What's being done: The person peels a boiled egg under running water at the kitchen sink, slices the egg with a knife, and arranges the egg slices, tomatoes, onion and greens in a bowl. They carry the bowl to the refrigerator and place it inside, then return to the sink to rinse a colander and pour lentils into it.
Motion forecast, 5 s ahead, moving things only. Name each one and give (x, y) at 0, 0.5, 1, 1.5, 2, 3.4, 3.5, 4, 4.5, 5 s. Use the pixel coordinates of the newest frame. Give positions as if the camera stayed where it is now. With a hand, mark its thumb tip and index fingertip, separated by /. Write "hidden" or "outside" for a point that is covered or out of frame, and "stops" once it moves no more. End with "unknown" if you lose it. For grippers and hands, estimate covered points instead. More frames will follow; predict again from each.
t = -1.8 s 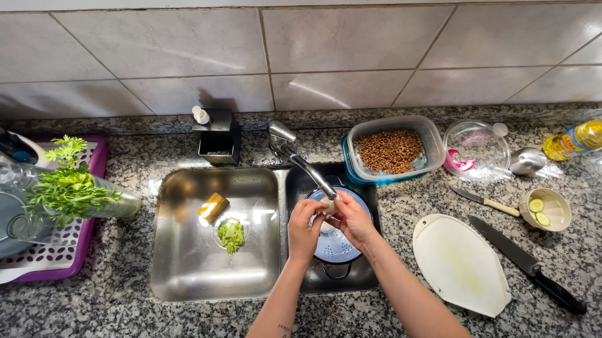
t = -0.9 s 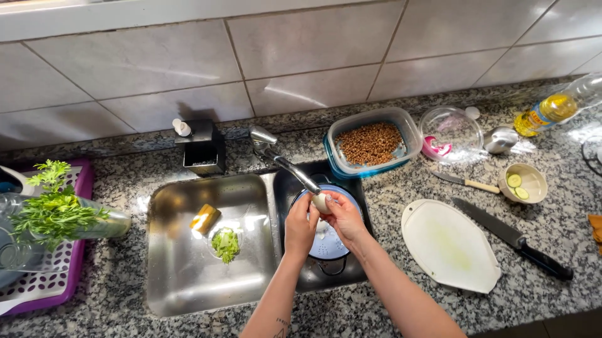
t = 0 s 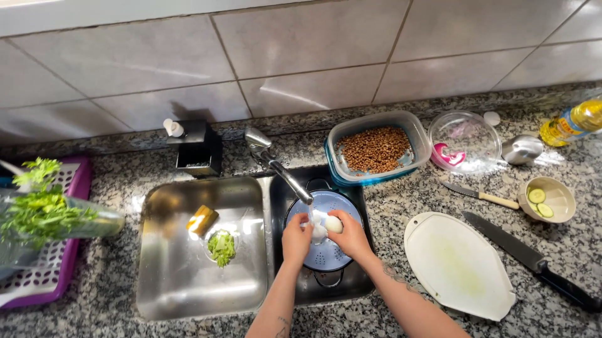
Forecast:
white boiled egg: (333, 223) (326, 228) (319, 233) stops
white boiled egg: (318, 232) (316, 216) (358, 204) (364, 205) (318, 207) (315, 209) (315, 209) (312, 208) (314, 208) (323, 220)
left hand: (312, 225)/(307, 216) (316, 220)/(305, 211) (313, 224)/(308, 215) (309, 223)/(310, 217) (307, 207)/(311, 201) (308, 208)/(306, 200) (308, 209)/(305, 199) (301, 207)/(306, 199) (297, 209)/(305, 201) (306, 216)/(312, 207)
right hand: (327, 234)/(328, 213) (322, 232)/(322, 209) (361, 214)/(357, 198) (361, 211)/(369, 198) (316, 217)/(319, 198) (319, 213)/(315, 198) (319, 212)/(316, 198) (318, 211)/(315, 200) (326, 206)/(317, 200) (336, 207)/(325, 209)

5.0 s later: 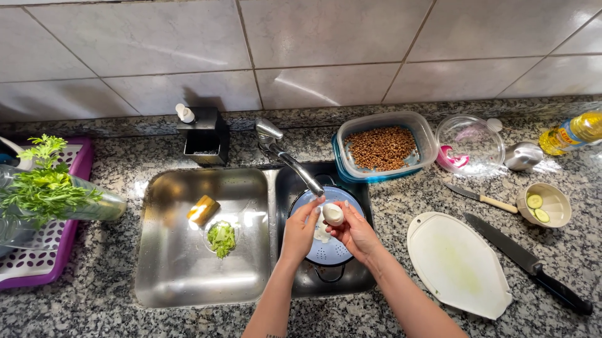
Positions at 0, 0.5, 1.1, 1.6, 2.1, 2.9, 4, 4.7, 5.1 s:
white boiled egg: (333, 214) (331, 214) (338, 215) (339, 216) (340, 219) (318, 207) (334, 210) (336, 207) (346, 204)
left hand: (317, 209)/(323, 200) (320, 209)/(325, 202) (322, 212)/(330, 207) (330, 213)/(331, 210) (318, 206)/(320, 207) (312, 205)/(308, 202) (330, 216)/(326, 207) (316, 213)/(325, 210) (318, 216)/(325, 217)
right hand: (345, 202)/(333, 205) (338, 210)/(332, 206) (349, 204)/(335, 206) (348, 202)/(339, 209) (349, 202)/(335, 209) (328, 197)/(318, 198) (335, 222)/(337, 203) (334, 219)/(340, 197) (337, 218)/(346, 192)

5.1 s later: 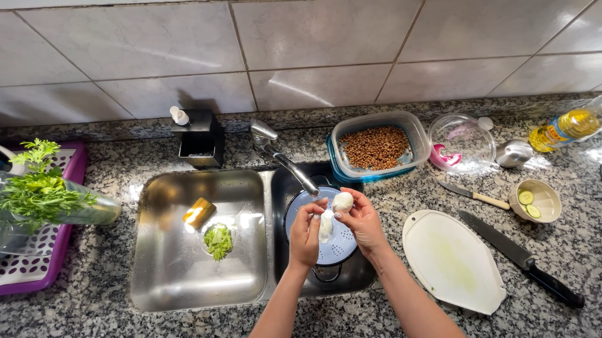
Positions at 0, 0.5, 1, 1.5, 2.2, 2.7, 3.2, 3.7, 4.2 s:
white boiled egg: (342, 202) (334, 210) (336, 211) (335, 213) (334, 208) (336, 211) (338, 208) (336, 205) (316, 199)
left hand: (314, 214)/(321, 214) (329, 218)/(327, 200) (335, 221)/(328, 205) (335, 222)/(325, 207) (327, 215)/(327, 207) (332, 221)/(329, 218) (330, 222)/(326, 225) (311, 220)/(324, 200) (308, 201)/(310, 196)
right hand: (334, 215)/(342, 190) (337, 222)/(336, 196) (339, 222)/(338, 199) (338, 222)/(336, 200) (342, 215)/(336, 197) (344, 217)/(336, 200) (347, 204)/(337, 199) (346, 201)/(338, 194) (314, 199)/(318, 193)

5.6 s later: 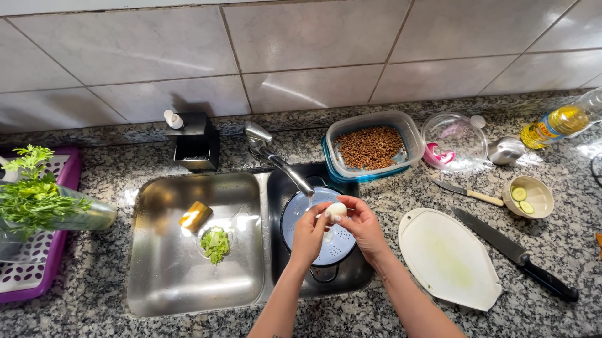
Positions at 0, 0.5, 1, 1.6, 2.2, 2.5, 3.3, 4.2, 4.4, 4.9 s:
white boiled egg: (337, 211) (335, 209) (334, 210) (332, 207) (351, 206) (352, 206) (364, 219) (374, 216) (378, 215) (384, 217)
white eggshell piece: hidden hidden hidden hidden (340, 202) (339, 200) (346, 190) (330, 211) stops
left hand: (327, 212)/(331, 204) (326, 214)/(326, 200) (326, 210)/(328, 199) (318, 205)/(320, 194) (341, 209)/(340, 191) (337, 206)/(336, 188) (339, 196)/(342, 179) (310, 215)/(309, 215) (287, 197)/(286, 188) (315, 241)/(314, 234)
right hand: (333, 217)/(339, 197) (330, 210)/(335, 202) (332, 211)/(337, 199) (331, 213)/(339, 200) (352, 212)/(358, 199) (352, 216)/(359, 198) (363, 233)/(373, 210) (372, 231)/(385, 204) (375, 229)/(388, 204) (380, 231)/(394, 206)

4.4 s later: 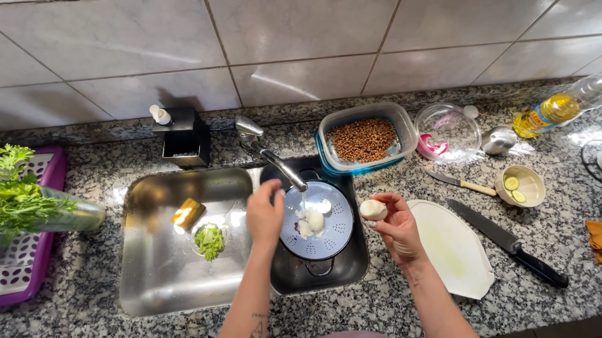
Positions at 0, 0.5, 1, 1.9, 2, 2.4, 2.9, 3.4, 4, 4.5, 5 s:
white boiled egg: (373, 209) (379, 211) (365, 211) (330, 221) (329, 222) (289, 228) (266, 234) (262, 238) stops
small knife with cream handle: (462, 183) (462, 183) (462, 183) (462, 183) (462, 183) (453, 185) (303, 278) (282, 283) (280, 281) (278, 280) (278, 275)
left hand: (280, 194)/(279, 184) (310, 236)/(308, 229) (254, 159)/(249, 122) (319, 220)/(328, 207) (316, 220)/(325, 207) (272, 229)/(288, 211) (247, 235)/(267, 211) (243, 238)/(265, 216) stops
right hand: (370, 224)/(382, 198) (375, 225)/(388, 200) (356, 226)/(371, 201) (422, 195)/(420, 189) (455, 195)/(452, 181) (473, 192)/(469, 196) (310, 294)/(308, 282) (288, 303)/(287, 289) (287, 302)/(283, 288) (285, 300)/(282, 286) (285, 297)/(279, 280)

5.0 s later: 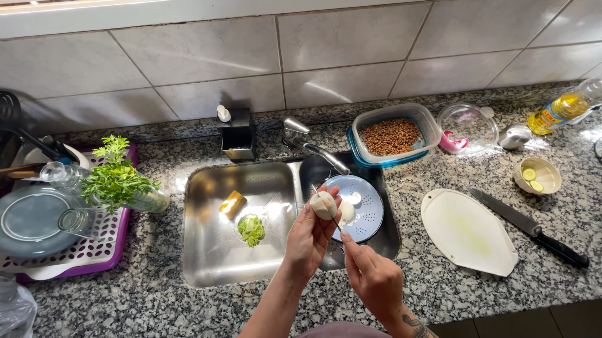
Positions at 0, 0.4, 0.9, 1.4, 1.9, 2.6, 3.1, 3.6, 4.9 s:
white boiled egg: (324, 206) (322, 207) (318, 212) (323, 210) (343, 217) outside outside outside outside
small knife with cream handle: (340, 230) (336, 229) (334, 233) (374, 221) (421, 246) (504, 291) hidden hidden hidden
left hand: (310, 204)/(326, 189) (310, 207)/(324, 193) (298, 206)/(321, 197) (305, 205)/(325, 195) (326, 210)/(347, 203) outside outside outside outside
right hand: (346, 249)/(343, 232) (343, 248)/(340, 231) (340, 249)/(337, 230) (381, 242)/(382, 222) (410, 248)/(416, 232) outside outside outside outside

